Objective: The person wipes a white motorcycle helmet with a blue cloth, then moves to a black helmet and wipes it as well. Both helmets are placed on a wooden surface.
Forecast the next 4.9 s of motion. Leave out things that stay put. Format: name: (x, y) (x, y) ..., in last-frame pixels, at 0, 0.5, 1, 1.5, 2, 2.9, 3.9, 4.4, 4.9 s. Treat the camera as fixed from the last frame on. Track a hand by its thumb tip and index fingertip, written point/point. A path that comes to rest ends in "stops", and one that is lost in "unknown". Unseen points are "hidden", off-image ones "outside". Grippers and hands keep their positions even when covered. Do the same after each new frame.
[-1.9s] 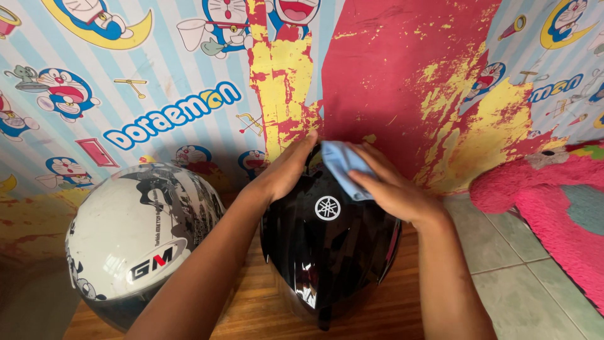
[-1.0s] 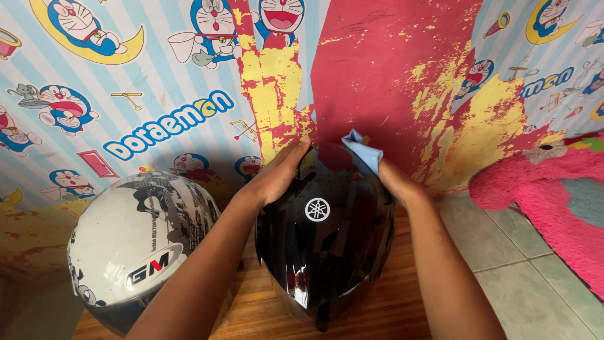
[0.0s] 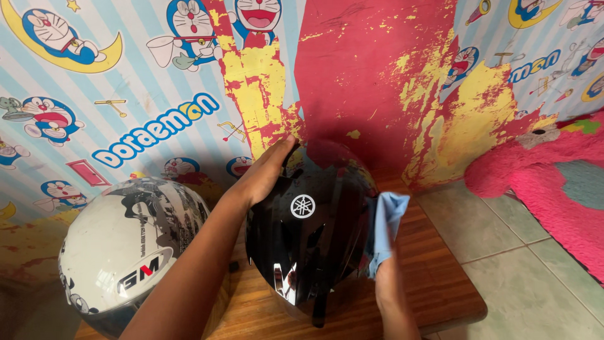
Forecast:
light blue cloth: (385, 227) (307, 226) (302, 216) (309, 216) (304, 244) (285, 210) (284, 245) (378, 195) (314, 213)
left hand: (288, 138)/(285, 140) (287, 140)/(286, 141) (289, 140)/(291, 142) (292, 142)/(293, 142) (298, 160)/(297, 145) (281, 139)/(299, 140) (280, 139)/(296, 142) (285, 136)/(294, 141) (285, 143)/(294, 145)
right hand: (383, 226)/(383, 206) (290, 255)/(297, 207) (277, 238)/(281, 194) (296, 225)/(298, 183) (294, 262)/(300, 212) (254, 242)/(254, 188) (265, 300)/(262, 238) (383, 207)/(374, 191) (293, 234)/(307, 179)

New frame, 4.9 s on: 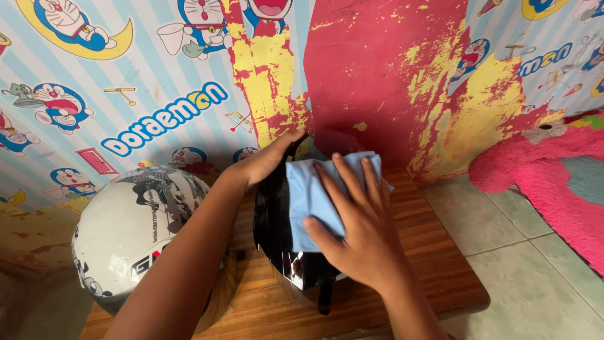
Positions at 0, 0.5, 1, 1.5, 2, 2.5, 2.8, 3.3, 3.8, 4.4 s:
light blue cloth: (328, 200) (334, 198) (352, 200) (358, 204) (353, 206) (326, 212) (340, 210) (329, 195) (348, 192) (382, 158)
left hand: (297, 131)/(304, 133) (320, 194)/(313, 148) (325, 246)/(338, 209) (309, 240)/(324, 229) (313, 257)/(322, 241) (309, 267)/(326, 248) (306, 270)/(323, 245) (314, 277)/(310, 224) (276, 294)/(283, 208) (331, 248)/(286, 164)
right hand: (307, 221)/(321, 166) (362, 200)/(370, 162) (384, 228)/(394, 173) (388, 233)/(419, 179) (426, 254)/(443, 158) (347, 221)/(352, 175) (325, 218)/(330, 176) (342, 195)/(338, 160) (363, 196)/(362, 165) (392, 154)/(375, 142)

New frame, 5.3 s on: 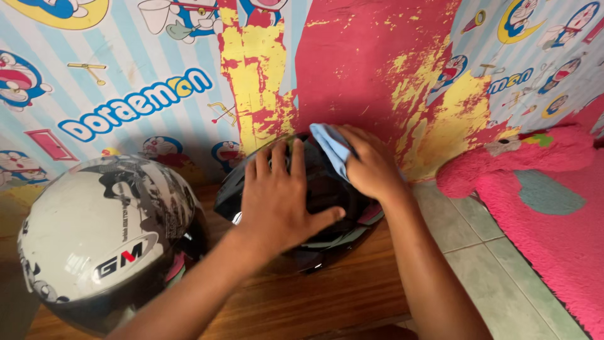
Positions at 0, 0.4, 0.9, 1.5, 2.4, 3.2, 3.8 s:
light blue cloth: (332, 148) (331, 137) (347, 163) (350, 177) (362, 218) (377, 207) (374, 205)
glossy black motorcycle helmet: (304, 203) (308, 201) (316, 200) stops
left hand: (343, 214)/(293, 138) (343, 226)/(317, 154) (298, 205)/(305, 153) (298, 167)/(307, 150) (312, 163)/(313, 153) stops
right hand: (344, 144)/(335, 125) (342, 129)/(332, 125) (355, 159)/(363, 143) (344, 183)/(352, 145) (335, 236)/(332, 200) (355, 215)/(361, 181) (351, 212)/(355, 178)

